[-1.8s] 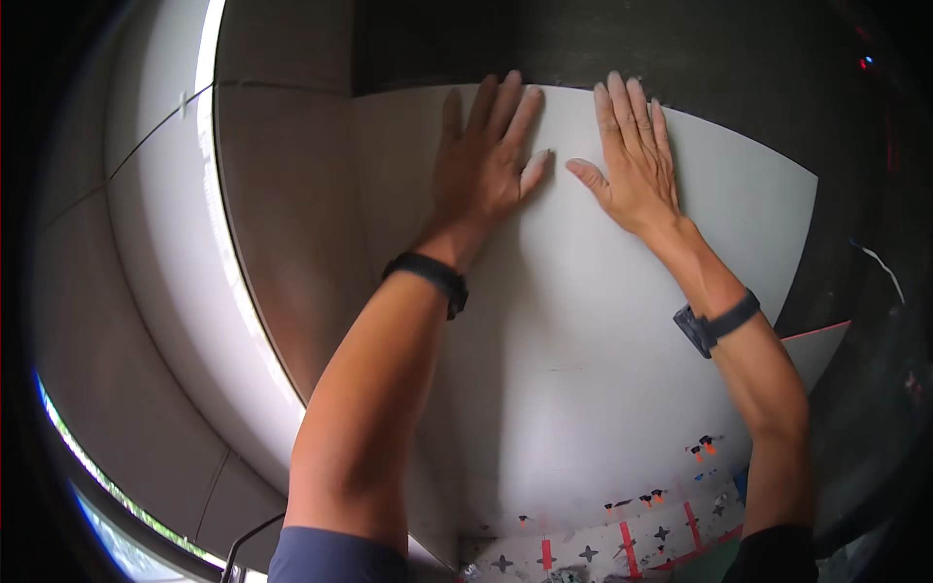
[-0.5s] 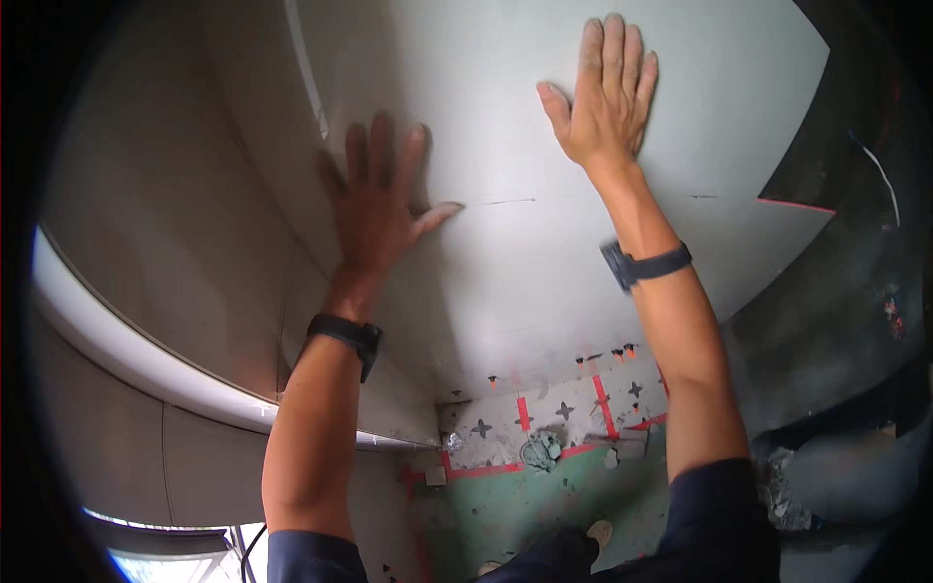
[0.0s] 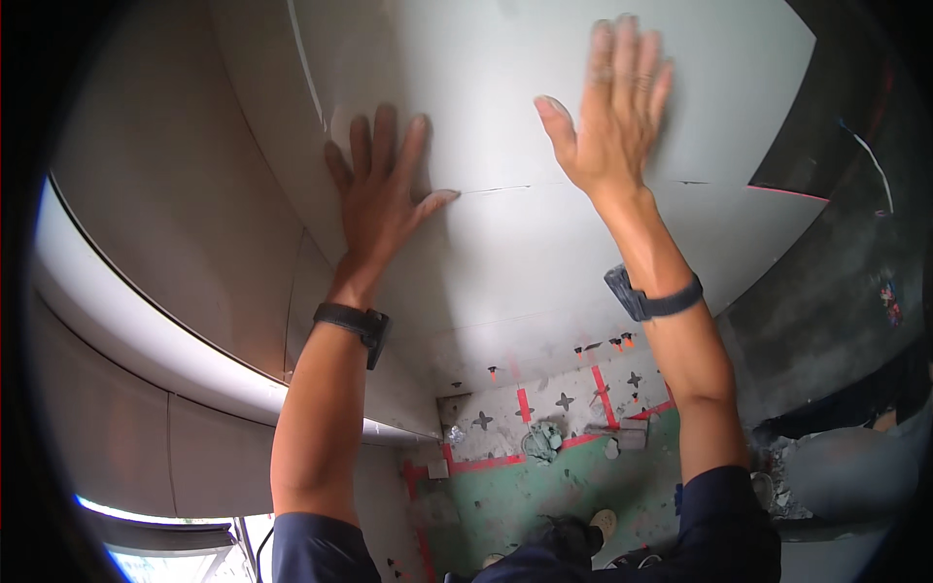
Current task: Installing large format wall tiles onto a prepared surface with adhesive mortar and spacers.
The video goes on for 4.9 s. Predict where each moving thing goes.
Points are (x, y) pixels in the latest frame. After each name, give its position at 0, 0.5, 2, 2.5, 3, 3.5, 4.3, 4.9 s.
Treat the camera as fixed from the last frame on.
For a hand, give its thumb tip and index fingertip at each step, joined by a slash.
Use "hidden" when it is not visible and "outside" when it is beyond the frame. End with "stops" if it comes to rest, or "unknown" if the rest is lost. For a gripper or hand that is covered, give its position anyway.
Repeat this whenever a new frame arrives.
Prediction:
large white wall tile: (510, 73) (543, 46) stops
left hand: (451, 195)/(423, 119) (449, 190)/(416, 116) (660, 483)/(667, 464) (644, 504)/(646, 461) (645, 511)/(654, 517) (640, 510)/(649, 516) (712, 463)/(707, 459) (699, 474)/(696, 469)
right hand: (527, 93)/(580, 27) (509, 98)/(534, 38) (666, 321)/(676, 310) (669, 317)/(685, 307) (722, 300)/(714, 289) (671, 333)/(675, 318) (608, 442)/(604, 426) (607, 455)/(604, 439)

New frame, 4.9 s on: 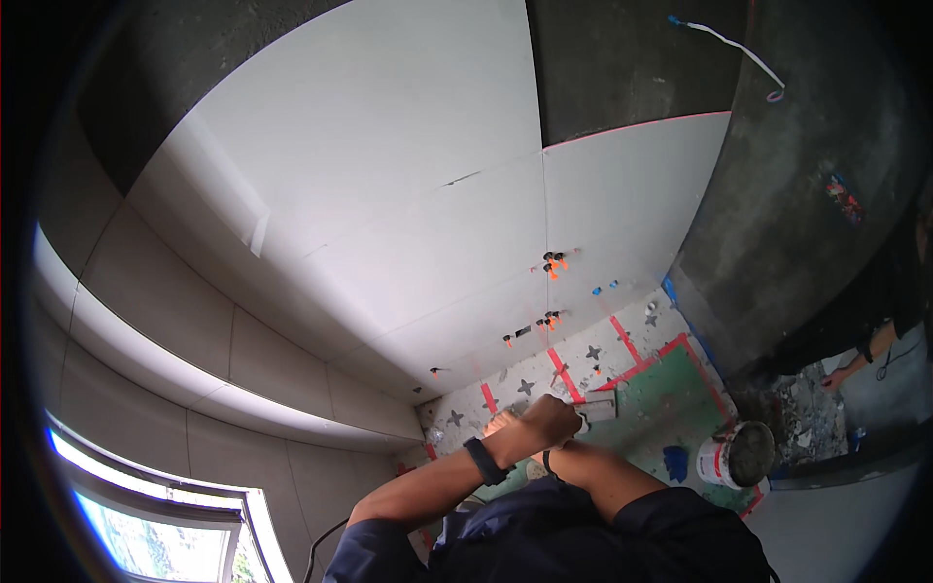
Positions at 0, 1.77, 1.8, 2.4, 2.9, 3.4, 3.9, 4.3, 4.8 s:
large white wall tile: (350, 117) (346, 134) (346, 135) (325, 143) (311, 153) (327, 136) (324, 139) (324, 129) (343, 134)
left hand: (557, 437)/(554, 432) (292, 268)/(250, 259) (292, 269)/(251, 259) (287, 274)/(256, 262) (284, 272)/(257, 258) (282, 275)/(253, 269) (293, 277)/(256, 249) stops
right hand: (508, 430)/(505, 415) (298, 195)/(272, 166) (298, 196)/(272, 168) (270, 360)/(266, 341) (237, 289)/(250, 277) (245, 288)/(256, 279) (174, 225)/(190, 221) (162, 210)/(179, 208) (154, 220)/(176, 218)

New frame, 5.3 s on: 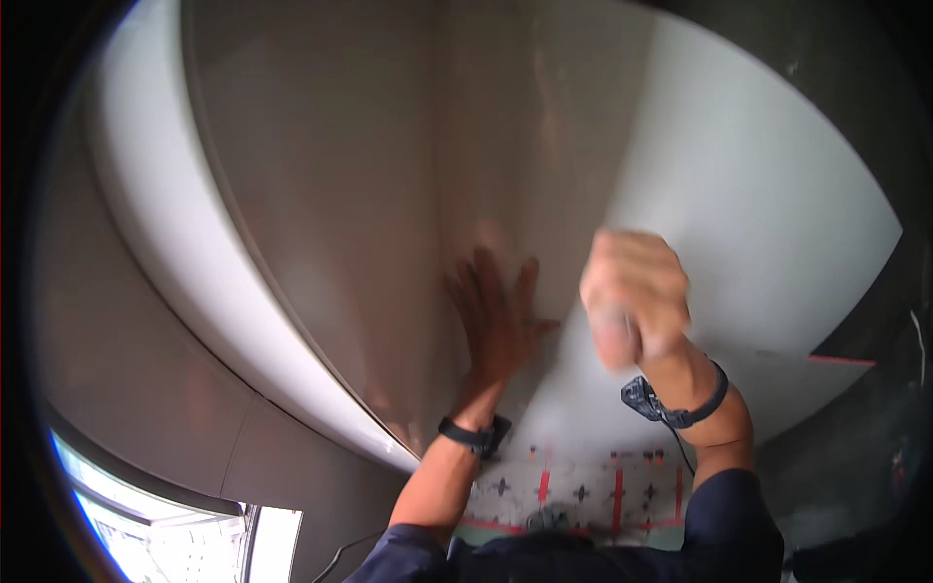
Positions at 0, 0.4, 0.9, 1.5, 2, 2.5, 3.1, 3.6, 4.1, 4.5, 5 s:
large white wall tile: (649, 182) (611, 188) (704, 194) (759, 220) (787, 237) (748, 221) (796, 250) (794, 252) (789, 235) (739, 213) (670, 210)
left hand: (549, 321)/(529, 260) (542, 321)/(517, 253) (549, 320)/(565, 250) (610, 329)/(641, 259) (638, 329)/(676, 264) (638, 335)/(659, 263) (658, 347)/(669, 276) (654, 346)/(666, 271) (637, 338)/(653, 264) (518, 305)/(481, 246) (553, 312)/(524, 257)
right hand: (580, 295)/(617, 313) (592, 333)/(617, 333) (737, 331)/(718, 381) (752, 286)/(738, 324) (800, 300)/(783, 335) (805, 344)/(833, 326) (806, 307)/(842, 299) (803, 308)/(838, 299) (799, 305)/(824, 288) (789, 308)/(821, 302) (674, 260)/(721, 220)

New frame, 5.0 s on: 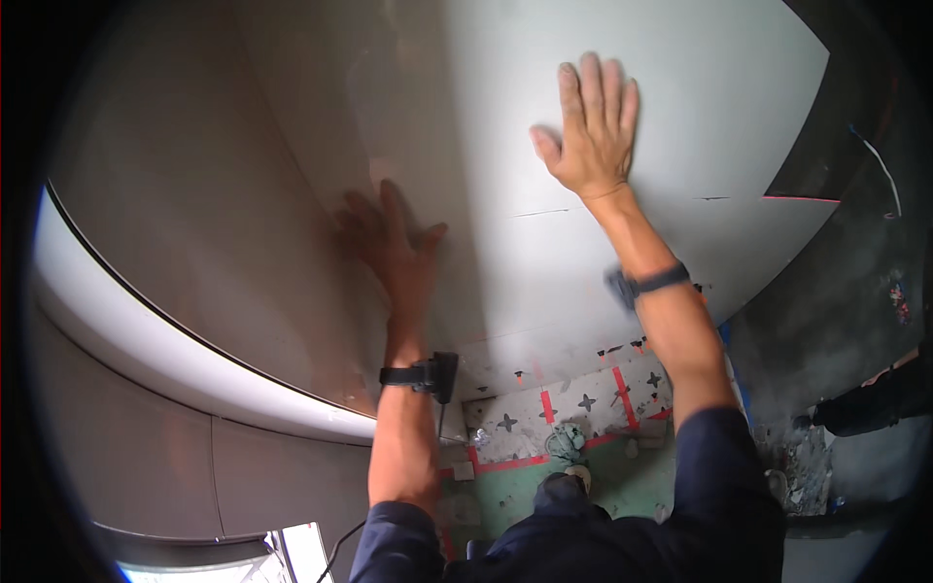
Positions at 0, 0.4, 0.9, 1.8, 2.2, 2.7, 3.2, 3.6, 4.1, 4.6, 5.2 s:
large white wall tile: (510, 80) (479, 97) (505, 70) (626, 70) (701, 68) (729, 65) (728, 86) (722, 86) (713, 69) (721, 71) (625, 55)
left hand: (443, 229)/(388, 186) (433, 232)/(382, 187) (433, 242)/(381, 201) (396, 217)/(343, 178) (676, 48)/(698, 4) (735, 44)/outside (736, 33)/outside (736, 16)/outside (733, 35)/outside (718, 33)/outside outside
right hand: (531, 124)/(563, 65) (439, 141)/(464, 56) (486, 19)/outside (639, 22)/outside (704, 145)/(715, 116) (720, 166)/(722, 143) (726, 165)/(724, 143) (720, 163)/(719, 143) (685, 203)/(687, 181) (739, 77)/(756, 51) outside

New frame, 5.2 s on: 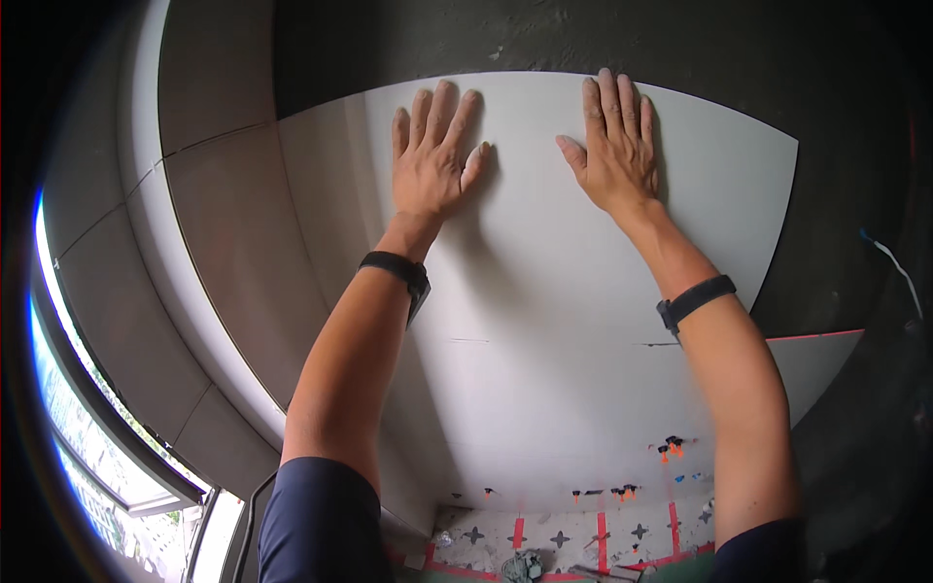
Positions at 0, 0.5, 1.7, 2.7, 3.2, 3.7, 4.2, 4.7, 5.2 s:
large white wall tile: (532, 211) (511, 213) (504, 214) (534, 212) (589, 212) (585, 206) (569, 211) (482, 195) (431, 211)
left hand: (485, 145)/(471, 93) (478, 144)/(467, 95) (486, 122)/(492, 77) (485, 124)/(492, 77) (498, 116)/(501, 70) (473, 124)/(474, 78) (463, 133)/(465, 87) (381, 173)/(356, 134) (374, 194)/(341, 156)
right hand: (560, 137)/(591, 82) (509, 114)/(556, 63) (503, 4)/outside (680, 42)/(785, 8) (701, 93)/(764, 84) (705, 129)/(757, 116) (684, 153)/(729, 132) (599, 228)/(621, 172) (424, 184)/(412, 126)

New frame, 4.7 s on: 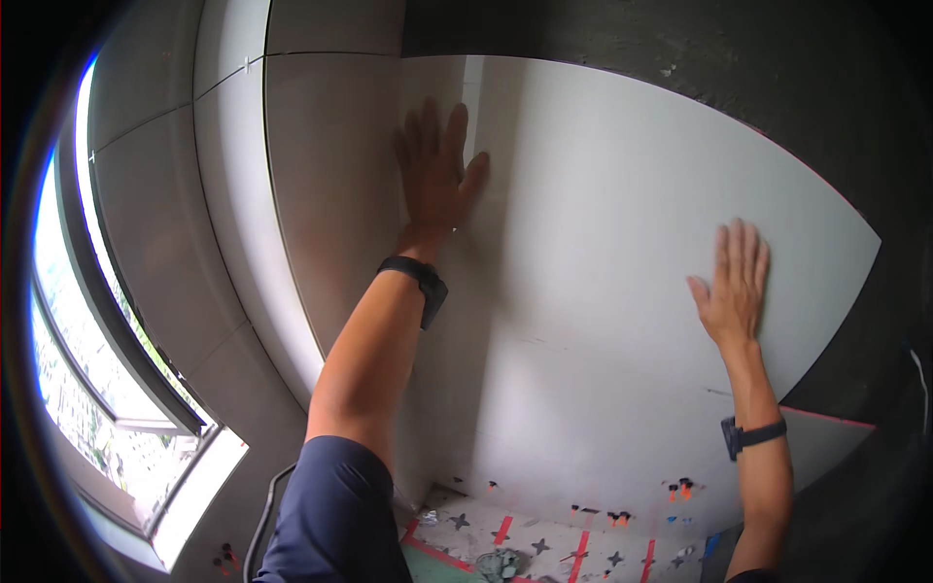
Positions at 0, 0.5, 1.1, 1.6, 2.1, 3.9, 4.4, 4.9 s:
large white wall tile: (590, 211) (533, 215) (567, 242) (592, 253) (644, 249) (730, 248) (736, 243) (723, 248)
left hand: (482, 159)/(462, 111) (470, 180)/(441, 131) (487, 324)/(454, 275) (481, 329)/(449, 273) (470, 319)/(434, 267) unknown
right hand: (692, 272)/(729, 223) (526, 183)/(528, 118) (522, 255)/(531, 192) (600, 290)/(642, 246) (629, 281)/(672, 245) (689, 307)/(719, 264) (687, 305)/(720, 260) (690, 296)/(725, 260)

